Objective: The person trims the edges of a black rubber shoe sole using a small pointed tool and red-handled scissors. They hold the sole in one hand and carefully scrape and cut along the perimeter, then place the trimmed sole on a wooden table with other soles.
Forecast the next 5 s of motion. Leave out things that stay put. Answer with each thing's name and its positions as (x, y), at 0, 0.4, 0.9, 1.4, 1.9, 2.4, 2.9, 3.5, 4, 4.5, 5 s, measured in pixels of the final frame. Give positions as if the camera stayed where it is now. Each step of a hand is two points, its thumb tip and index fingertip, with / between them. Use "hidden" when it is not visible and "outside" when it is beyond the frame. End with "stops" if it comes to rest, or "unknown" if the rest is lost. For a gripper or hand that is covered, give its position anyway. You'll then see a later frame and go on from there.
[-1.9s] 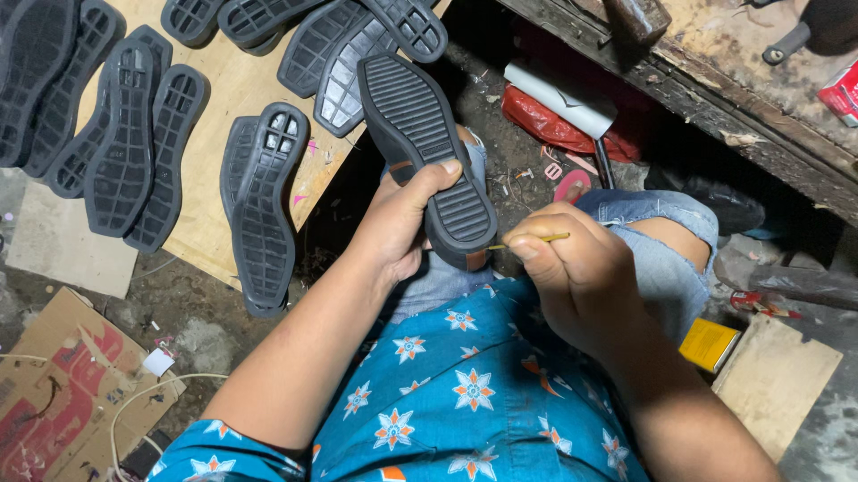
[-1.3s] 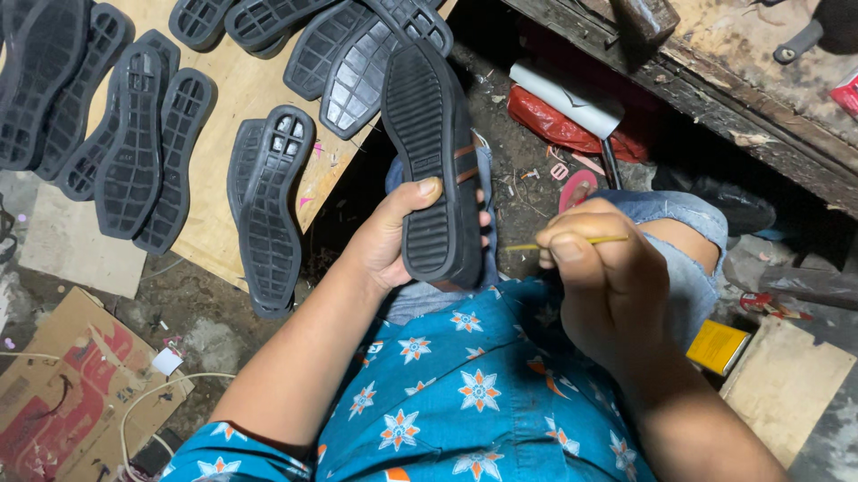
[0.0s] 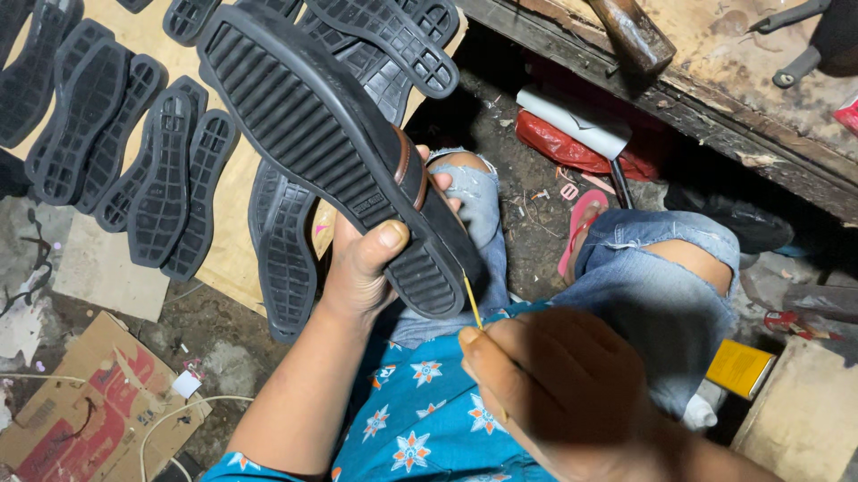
black ribbed rubber sole: (328, 161) (332, 162) (426, 174) (432, 180) (429, 173) (415, 170) (419, 163) (425, 167) (433, 171) (437, 167) (446, 164)
black shoe with pink underside: (382, 161) (378, 154) (399, 187) (403, 186) (400, 182) (388, 181) (396, 181) (397, 182) (407, 189) (415, 192) (421, 191)
thin yellow pointed tool: (483, 328) (478, 344) (540, 289) (535, 284) (506, 280) (480, 270) (461, 241) (492, 278) (507, 255) (479, 252) (464, 221)
left hand: (401, 230)/(415, 150) (391, 215)/(400, 149) (449, 192)/(456, 176) (458, 193)/(462, 181) (459, 191)/(461, 183) (455, 187)/(428, 169) (464, 190)/(415, 175) (464, 195)/(428, 172) (474, 215)/(416, 179) (481, 221)/(416, 179) (487, 226)/(417, 177)
right hand: (475, 362)/(468, 343) (468, 362)/(463, 347) (569, 292)/(556, 290) (534, 283)/(530, 278) (517, 289)/(515, 278) (490, 296)/(485, 277) (472, 272)/(464, 252) (511, 299)/(504, 283) (516, 270)/(510, 255) (479, 257)/(472, 241) (476, 236)/(470, 222)

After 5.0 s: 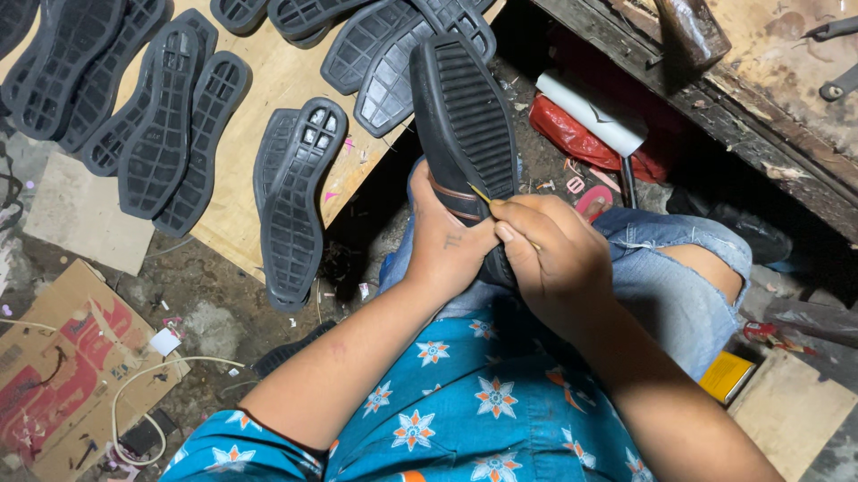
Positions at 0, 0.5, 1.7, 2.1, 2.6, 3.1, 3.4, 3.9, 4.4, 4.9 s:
black ribbed rubber sole: (476, 145) (488, 180) (481, 257) (489, 255) (526, 269) (510, 261) (497, 256) (458, 252) (430, 254) (402, 242)
black shoe with pink underside: (446, 171) (450, 194) (462, 200) (468, 198) (502, 221) (489, 214) (479, 209) (453, 191) (446, 211) (431, 216)
thin yellow pointed tool: (496, 209) hidden (533, 289) (561, 280) (589, 267) (580, 245) (582, 244) (530, 240) (481, 249) (480, 272)
left hand: (512, 216)/(442, 155) (497, 254)/(462, 154) (502, 254)/(501, 184) (517, 249)/(511, 188) (561, 271)/(552, 213) (545, 268)/(536, 207) (533, 266)/(523, 204) (472, 241)/(457, 191) (432, 229)/(422, 182) (370, 198)/(368, 171)
right hand: (506, 226)/(502, 210) (545, 217)/(555, 168) (476, 300)/(482, 228) (514, 292)/(520, 227) (643, 333)/(649, 295) (612, 288)/(615, 273) (603, 290)/(610, 275) (549, 302)/(555, 274) (505, 308)/(500, 281) (490, 311)/(492, 292)

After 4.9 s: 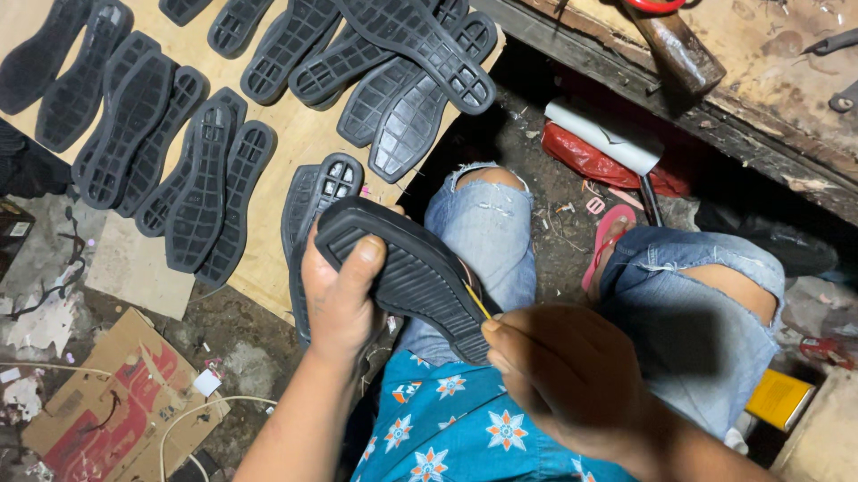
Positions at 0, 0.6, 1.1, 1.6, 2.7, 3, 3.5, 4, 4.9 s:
black ribbed rubber sole: (409, 281) (396, 274) (390, 269) (479, 255) (554, 219) (538, 245) (542, 253) (561, 240) (560, 237)
black shoe with pink underside: (436, 254) (429, 250) (429, 254) (456, 256) (526, 205) (508, 221) (511, 228) (529, 223) (529, 219)
thin yellow pointed tool: (483, 308) (460, 291) (468, 305) (561, 271) (562, 238) (569, 244) (582, 254) (597, 265) (580, 246)
left hand: (376, 242)/(375, 216) (360, 234)/(369, 213) (345, 225)/(353, 207) (481, 214)/(464, 184) (581, 223)/(564, 188) (567, 245)/(537, 179) (559, 241)/(544, 193) (582, 228)/(579, 210) (580, 231)/(571, 209)
right hand: (497, 346)/(493, 328) (471, 339)/(466, 310) (481, 348)/(476, 325) (611, 317)/(608, 293) (601, 272)/(609, 259) (599, 269)/(620, 217) (550, 298)/(573, 237) (663, 310)/(649, 275) (600, 256)/(605, 240)

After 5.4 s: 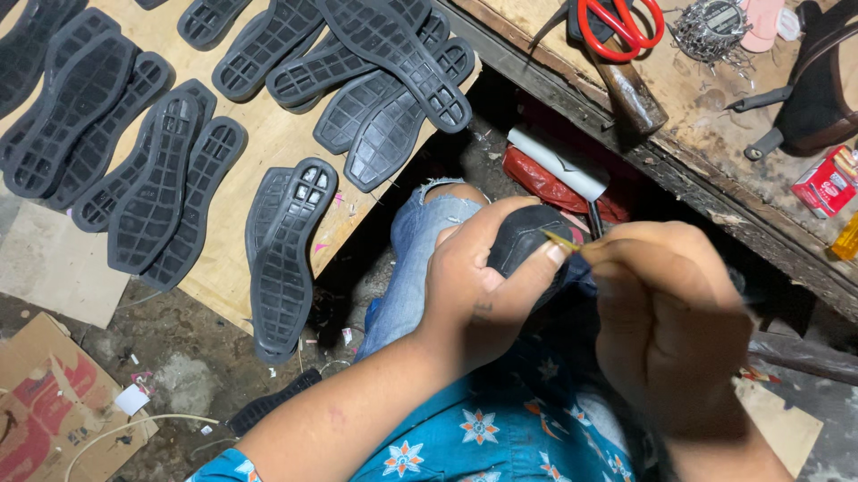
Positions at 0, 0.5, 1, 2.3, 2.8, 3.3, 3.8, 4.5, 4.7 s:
black ribbed rubber sole: (543, 252) (522, 262) (554, 297) (568, 326) (574, 327) (567, 325) (567, 324) stops
black shoe with pink underside: (515, 236) (498, 245) (535, 268) (552, 298) (566, 301) (551, 301) stops
thin yellow pointed tool: (570, 246) (575, 260) (647, 262) (652, 317) (655, 321) (634, 319) (608, 315) (656, 309) (664, 314)
left hand: (558, 248)/(550, 219) (542, 263)/(517, 212) (491, 360)/(484, 270) (515, 359)/(505, 327) (533, 344)/(609, 325) (546, 345)/(603, 314) (545, 347)/(605, 315) (541, 345)/(605, 314) (537, 342)/(603, 305)
right hand: (611, 251)/(609, 254) (530, 289)/(530, 200) (610, 260)/(610, 237) (609, 318)/(627, 287) (613, 325)/(628, 288) (700, 326)/(677, 309) (629, 327)/(625, 321) (671, 320)/(668, 316) (690, 331)/(675, 329)

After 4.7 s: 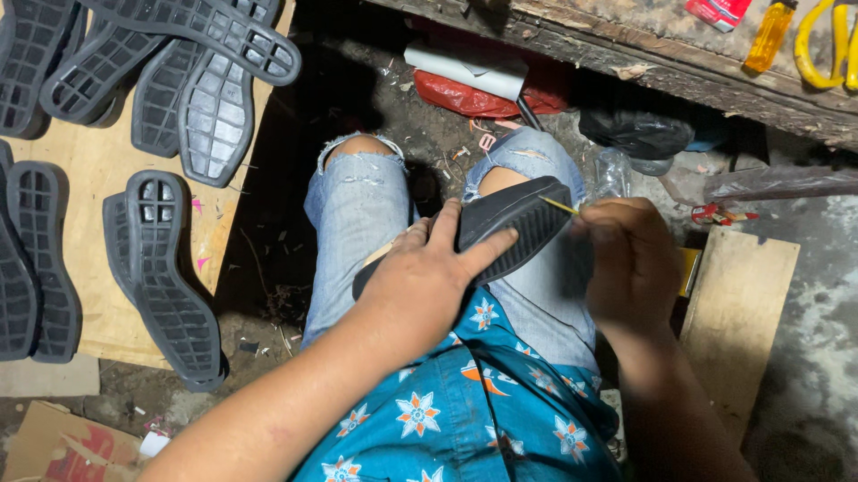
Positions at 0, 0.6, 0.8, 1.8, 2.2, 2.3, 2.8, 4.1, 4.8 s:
black ribbed rubber sole: (485, 249) (487, 246) (487, 244) (483, 260) (541, 298) (544, 297) (533, 306) hidden hidden
black shoe with pink underside: (463, 230) (462, 227) (461, 227) (459, 237) (464, 247) (461, 220) (401, 147) hidden hidden
thin yellow pointed tool: (570, 210) (478, 254) (478, 253) (587, 224) hidden hidden hidden hidden hidden
left hand: (456, 283)/(509, 221) (438, 284)/(446, 193) (437, 282)/(447, 195) (454, 292)/(452, 191) (467, 266)/(462, 204) (464, 235)/(456, 184) (397, 145)/(414, 114) (383, 162)/(377, 166) (389, 169)/(383, 166)
right hand: (600, 220)/(585, 222) (499, 257)/(489, 254) (494, 257)/(490, 255) (562, 224)/(579, 204) (629, 257)/(624, 249) (629, 258)/(624, 250) (601, 267)/(583, 249) unknown

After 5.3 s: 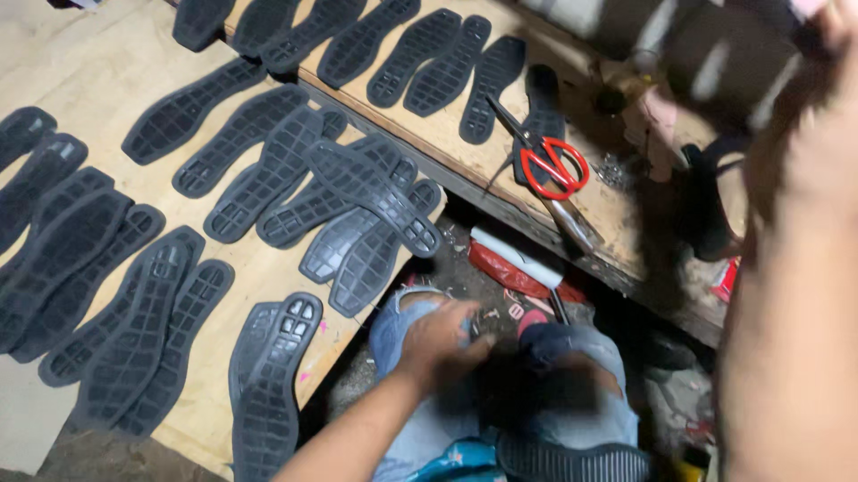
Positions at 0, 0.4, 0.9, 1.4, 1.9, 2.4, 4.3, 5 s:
black ribbed rubber sole: (574, 459) (574, 459) (569, 479) (556, 295) (366, 242) (370, 249) stops
black shoe with pink underside: hidden (450, 329) (349, 391) (410, 464) (394, 425) (378, 374) (408, 377) (394, 365)
black rubber sole with grid and ribbed sides: (373, 194) (373, 194) (373, 194) (373, 194) (373, 194) (389, 182) (409, 346) (430, 379)
left hand: (488, 338)/(474, 303) (412, 300)/(412, 282) (333, 397)/(329, 366) outside/(410, 424) (410, 440)/(400, 391) (376, 366)/(366, 332) (415, 342)/(400, 303) (447, 389)/(427, 337)

